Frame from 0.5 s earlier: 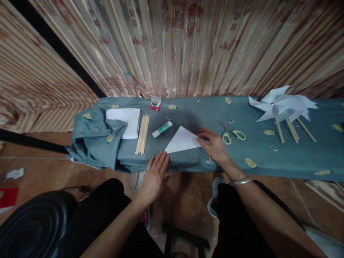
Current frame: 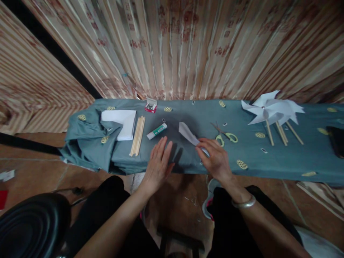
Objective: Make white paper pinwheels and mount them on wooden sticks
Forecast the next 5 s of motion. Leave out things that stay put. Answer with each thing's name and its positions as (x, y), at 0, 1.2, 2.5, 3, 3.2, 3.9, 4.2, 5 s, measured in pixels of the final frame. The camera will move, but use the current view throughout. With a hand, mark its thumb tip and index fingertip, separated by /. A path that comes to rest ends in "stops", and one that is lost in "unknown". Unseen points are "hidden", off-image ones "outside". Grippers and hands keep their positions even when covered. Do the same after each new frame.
white square sheet of paper: (189, 135) (197, 144) (190, 151) (188, 146) stops
left hand: (171, 161)/(173, 143) (189, 150)/(191, 154) (185, 164)/(188, 161) (187, 162)/(194, 150) (192, 170)/(196, 155) (192, 168)/(194, 152) unknown
right hand: (199, 147)/(196, 146) (214, 159)/(203, 150) (204, 162)/(196, 161) (198, 148)/(197, 142) (198, 148)/(197, 142) stops

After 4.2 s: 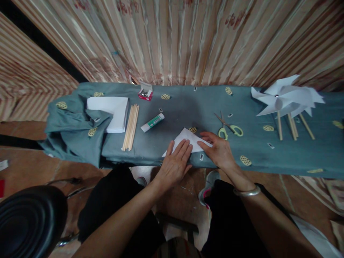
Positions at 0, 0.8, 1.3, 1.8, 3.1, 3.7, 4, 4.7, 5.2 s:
white square sheet of paper: (187, 139) (187, 139) (187, 138) (190, 141) (186, 145) (186, 144) (186, 144) (183, 141) (189, 132)
right hand: (199, 141)/(199, 135) (199, 141)/(199, 133) (193, 147)/(200, 132) (216, 146)/(221, 132) (195, 141)/(200, 126) (201, 148)/(203, 134) (217, 143)/(214, 130) (194, 132)/(191, 131) (201, 146)/(197, 147)

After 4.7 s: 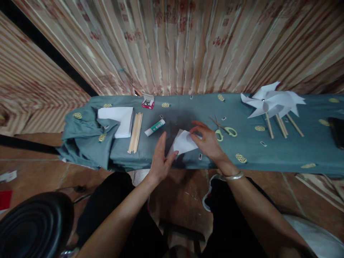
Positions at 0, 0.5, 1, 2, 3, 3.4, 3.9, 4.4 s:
white square sheet of paper: (183, 143) (188, 134) (188, 133) (180, 130) (168, 105) (171, 104) (180, 109) (180, 109)
green-handled scissors: (222, 129) (222, 129) (222, 129) (222, 129) (205, 143) (198, 153) (194, 151) (193, 150)
left hand: (175, 151)/(166, 132) (168, 139)/(166, 137) (171, 138)/(175, 140) (167, 132)/(166, 130) (155, 110)/(152, 106) (158, 111)/(157, 106) (167, 114)/(167, 110) (166, 115)/(166, 113)
right hand: (192, 134)/(189, 133) (198, 145)/(195, 145) (201, 148)/(196, 148) (193, 133)/(188, 139) (209, 147)/(205, 142) (195, 161)/(186, 152) (192, 157)/(182, 150) (190, 156)/(181, 149)

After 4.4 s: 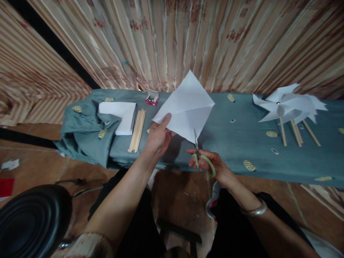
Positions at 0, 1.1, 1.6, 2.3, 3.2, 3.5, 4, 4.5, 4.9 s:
white square sheet of paper: (187, 108) (185, 108) (184, 108) (184, 109) (191, 115) (189, 115) (192, 118) stops
left hand: (172, 113)/(172, 111) (170, 114)/(170, 110) (171, 113)/(170, 113) (171, 113)/(169, 113) (176, 118)/(175, 118) (178, 118)/(175, 119) (179, 120)/(178, 121) stops
right hand: (196, 161)/(185, 151) (194, 162)/(184, 153) (190, 162)/(183, 154) (187, 161)/(184, 155) (189, 159)/(185, 153) (188, 160)/(186, 155) (190, 156)/(187, 153) stops

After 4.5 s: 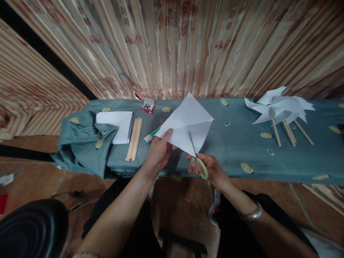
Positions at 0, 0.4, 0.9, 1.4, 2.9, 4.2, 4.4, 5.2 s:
white square sheet of paper: (187, 125) (187, 124) (187, 125) (188, 126) (190, 162) (184, 129) (175, 124) (180, 128)
green-handled scissors: (197, 158) (197, 158) (197, 158) (198, 157) (227, 147) (212, 149) (208, 154) (206, 166)
left hand: (176, 129)/(174, 129) (177, 128)/(175, 129) (177, 128)/(175, 128) (178, 130)/(175, 130) (184, 150)/(181, 153) (178, 137)/(176, 135) (170, 130)/(167, 128) (175, 133)/(171, 132)
right hand: (187, 164)/(186, 160) (187, 163)/(186, 162) (188, 162)/(187, 163) (188, 161)/(188, 158) (215, 154)/(214, 147) (200, 151)/(201, 151) (199, 159)/(196, 154) (201, 177)/(196, 171)

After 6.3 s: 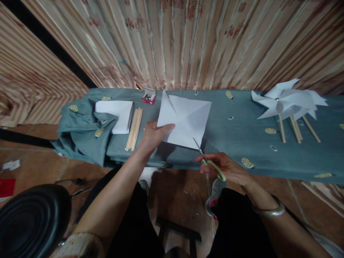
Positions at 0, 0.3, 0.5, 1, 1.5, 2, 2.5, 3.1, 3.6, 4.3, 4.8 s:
white square sheet of paper: (183, 120) (183, 121) (182, 120) (181, 120) (185, 122) (188, 125) (190, 128) (191, 129) (192, 130) (192, 130) (184, 117)
left hand: (176, 126)/(173, 125) (176, 126)/(173, 125) (175, 126)/(173, 126) (175, 125)/(172, 125) (178, 127)/(175, 126) (180, 131)/(177, 130) (182, 133)/(179, 132) (184, 135)/(180, 135) (184, 135)/(181, 135) (184, 134)/(181, 135) (177, 122)/(176, 126)

